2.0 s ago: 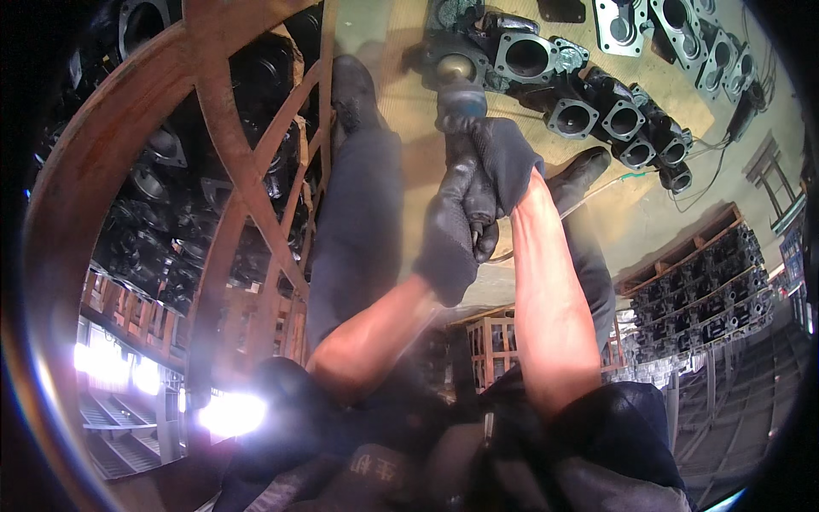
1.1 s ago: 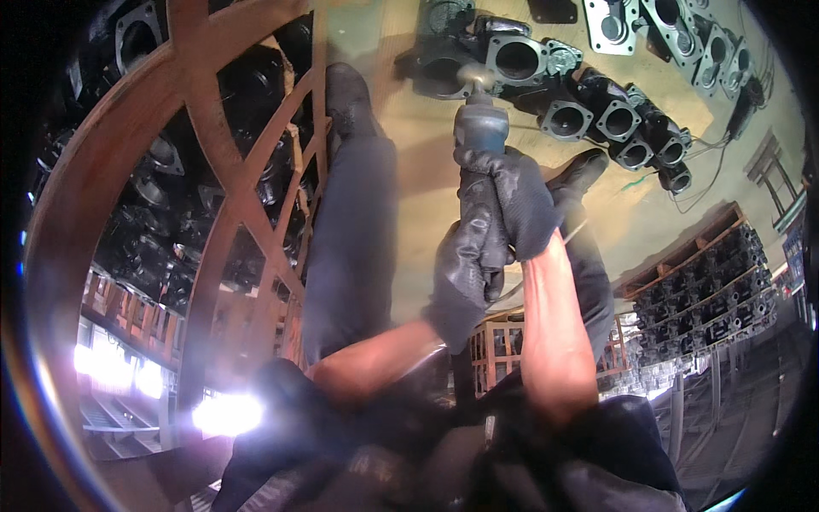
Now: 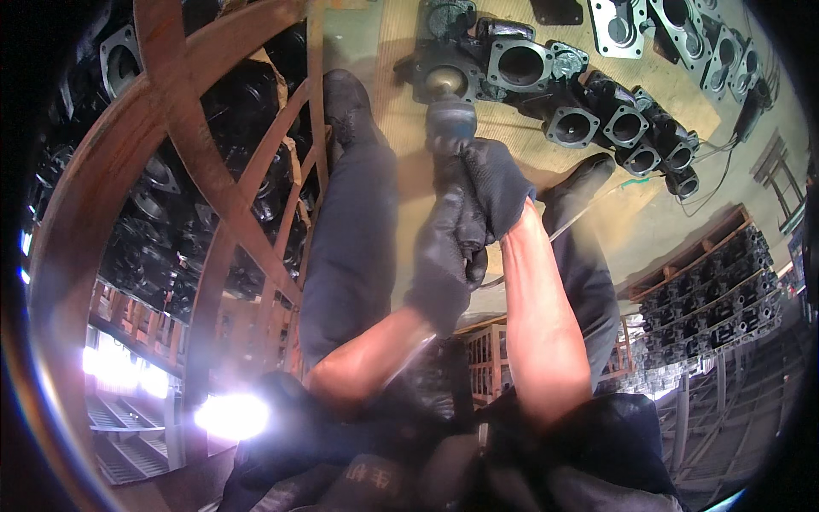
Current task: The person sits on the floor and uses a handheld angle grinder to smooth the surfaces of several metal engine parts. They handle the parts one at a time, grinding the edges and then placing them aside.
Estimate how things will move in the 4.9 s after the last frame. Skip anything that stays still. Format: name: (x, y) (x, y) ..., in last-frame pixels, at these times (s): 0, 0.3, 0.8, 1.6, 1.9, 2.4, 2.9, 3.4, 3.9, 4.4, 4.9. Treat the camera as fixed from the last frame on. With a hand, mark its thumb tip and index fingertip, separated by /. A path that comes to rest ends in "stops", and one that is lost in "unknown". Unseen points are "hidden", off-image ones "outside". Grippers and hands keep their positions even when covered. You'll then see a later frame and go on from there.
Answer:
straight die grinder: (454, 146) (454, 146) (453, 140) (443, 139) (458, 166) (698, 292) (712, 369) (707, 314) (680, 277) (675, 241) (682, 231)
cast metal housing with square flange: (685, 183) (685, 183) (685, 183) (685, 183) (685, 183) (685, 183) (685, 183) (685, 183) (685, 183) (683, 170) (700, 168)
left hand: (450, 193)/(463, 223) (450, 195)/(463, 226) (447, 184)/(463, 204) (427, 169)/(447, 189) (452, 230)/(467, 257) (628, 333)/(623, 313) (670, 400)/(682, 377) (688, 329)/(692, 310) (670, 204)/(691, 193) (666, 181)/(689, 173) (688, 183)/(711, 162)
right hand: (445, 150)/(436, 165) (447, 155)/(439, 166) (442, 139)/(434, 153) (416, 138)/(418, 147) (440, 179)/(440, 184) (687, 309)/(665, 278) (699, 367)/(703, 344) (698, 318)/(705, 310) (671, 282)/(678, 279) (672, 240)/(675, 239) (686, 225)/(685, 230)

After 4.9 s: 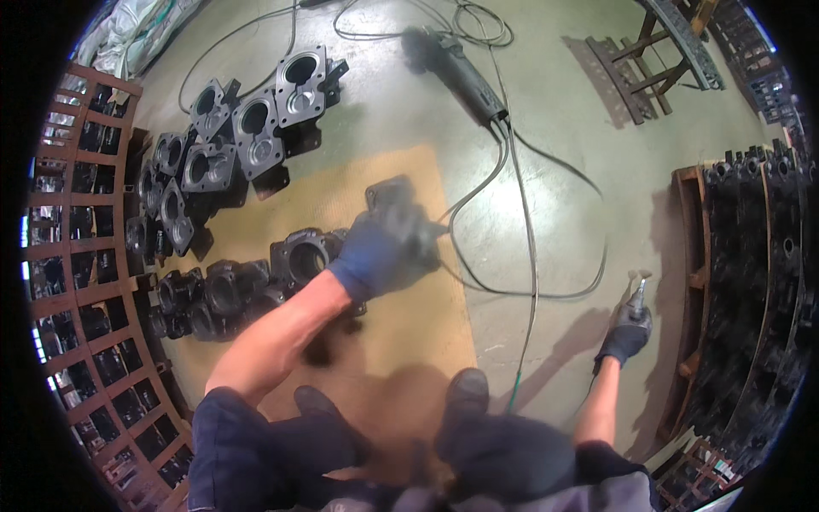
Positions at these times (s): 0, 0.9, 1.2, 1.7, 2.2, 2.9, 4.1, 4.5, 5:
straight die grinder: (631, 316) hidden hidden (616, 324) (616, 324) (616, 324) hidden hidden hidden
angle grinder with wire cup brush: (461, 79) (481, 74) (469, 89) (509, 191) (508, 255) (513, 249) (504, 276) (500, 287) (487, 281)
cast metal housing with square flange: (402, 230) (407, 229) (405, 234) (380, 248) stops
left hand: (431, 269)/(420, 202) (434, 266)/(424, 213) (430, 263)/(421, 213) (508, 289)/(468, 252) (568, 322)/(533, 276) (545, 323)/(520, 295) (555, 341)/(537, 311) (572, 354)/(570, 330) (569, 352)/(567, 318)
right hand: (627, 304)/(635, 310) (514, 96)/(528, 72) (484, 122)/(503, 111) (519, 245)/(519, 238) (580, 245)/(531, 230) (552, 237)/(522, 232) (544, 246)/(504, 247) (508, 307)/(517, 279) (494, 307)/(510, 272)

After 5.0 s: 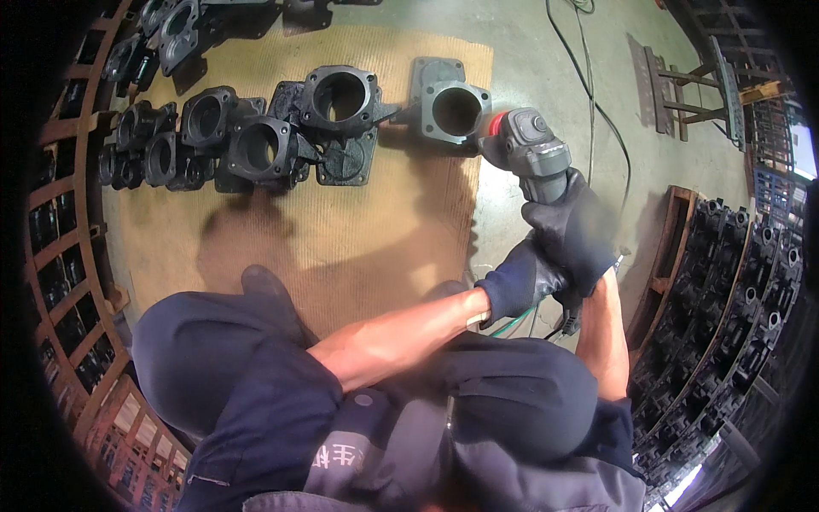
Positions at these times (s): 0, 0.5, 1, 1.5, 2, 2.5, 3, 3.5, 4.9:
angle grinder with wire cup brush: (544, 175) (520, 148) (509, 132) (525, 126) (514, 153) (494, 159) (493, 159) (520, 173) (554, 187)
left hand: (573, 284)/(574, 253) (577, 247)/(578, 222) (573, 229)/(572, 203) (571, 231)/(583, 198) (570, 250)/(574, 221) (548, 234)/(553, 207) (557, 252)/(551, 214) (561, 273)/(567, 243) (587, 274)/(592, 249)
right hand: (532, 209)/(546, 184) (520, 183)/(534, 157) (510, 165)/(520, 139) (517, 160)/(530, 135) (509, 192)/(524, 162) (491, 196)/(506, 164) (490, 196)/(507, 162) (516, 210)/(531, 181) (544, 221)/(560, 195)

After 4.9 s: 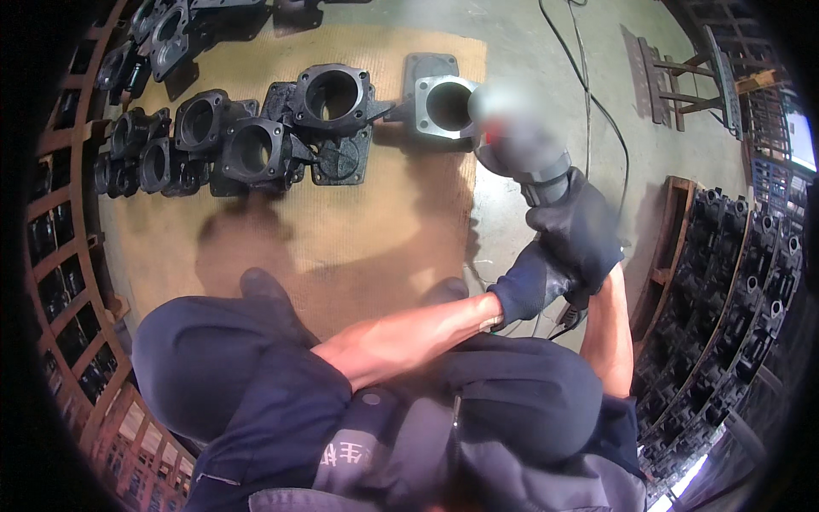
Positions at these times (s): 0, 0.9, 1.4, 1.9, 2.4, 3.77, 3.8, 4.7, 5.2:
angle grinder with wire cup brush: (545, 179) (531, 170) (541, 183) (498, 131) (494, 129) (494, 166) (494, 167) (413, 137) (413, 139)
left hand: (583, 264)/(587, 240) (582, 269)/(578, 240) (581, 277)/(587, 251) (560, 231)/(559, 195) (550, 228)/(558, 186) (541, 266)/(544, 231) (538, 269)/(543, 230) (516, 219)/(508, 181) (519, 213)/(514, 183)
right hand: (537, 214)/(551, 187) (516, 211)/(527, 181) (530, 209)/(540, 184) (498, 161)/(504, 137) (490, 160)/(502, 133) (480, 204)/(491, 175) (478, 205)/(487, 175) (414, 180)/(420, 140) (404, 185)/(414, 141)

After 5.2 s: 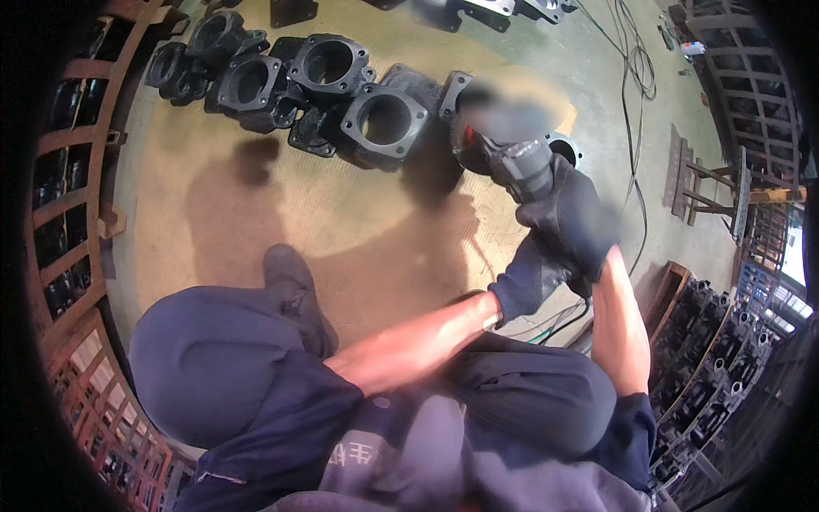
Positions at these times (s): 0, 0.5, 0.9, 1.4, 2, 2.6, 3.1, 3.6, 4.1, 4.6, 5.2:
angle grinder with wire cup brush: (530, 174) (534, 164) (525, 162) (523, 144) (513, 142) (521, 112) (549, 181) (558, 165) (558, 156) (534, 194) (542, 194)
left hand: (584, 263)/(585, 238) (587, 259)/(584, 219) (560, 214)/(569, 198) (586, 233)/(579, 190) (564, 208)/(573, 191) (585, 209)/(586, 176) (591, 263)/(589, 231) (594, 262)/(593, 228) (603, 251)/(597, 214) (582, 277)/(580, 254) (588, 279)/(588, 249)
right hand: (527, 212)/(535, 177) (536, 199)/(539, 167) (525, 194)/(531, 163) (519, 178)/(533, 143) (514, 178)/(527, 142) (515, 148)/(523, 121) (541, 215)/(543, 185) (551, 200)/(553, 174) (553, 187)/(555, 162) (529, 227)/(534, 194) (535, 229)/(535, 202)

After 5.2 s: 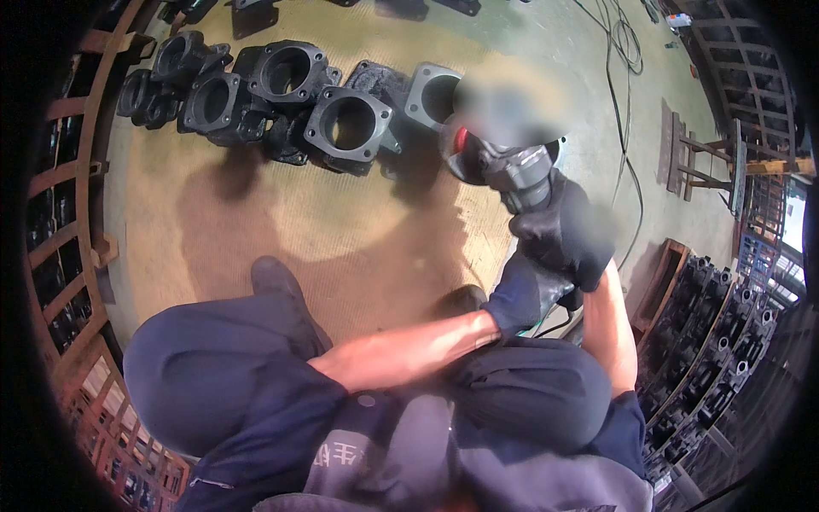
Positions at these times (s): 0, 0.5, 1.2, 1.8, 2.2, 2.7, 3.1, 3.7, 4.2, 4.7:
angle grinder with wire cup brush: (523, 184) (519, 188) (507, 176) (478, 158) (470, 165) (462, 166) (410, 133) (417, 126) (411, 114) (408, 117)
left hand: (578, 270)/(577, 238) (571, 280)/(566, 248) (567, 251)/(567, 223) (556, 234)/(553, 199) (545, 221)/(536, 194) (540, 222)/(538, 193) (492, 178)/(503, 151) (505, 188)/(509, 151) (506, 175)/(512, 137) (494, 169)/(513, 147)
right hand: (517, 223)/(516, 194) (515, 227)/(518, 195) (507, 215)/(516, 180) (482, 202)/(486, 164) (467, 218)/(468, 176) (464, 218)/(461, 167) (407, 187)/(416, 144) (416, 174)/(424, 132) (424, 158)/(419, 120) (411, 176)/(412, 131)

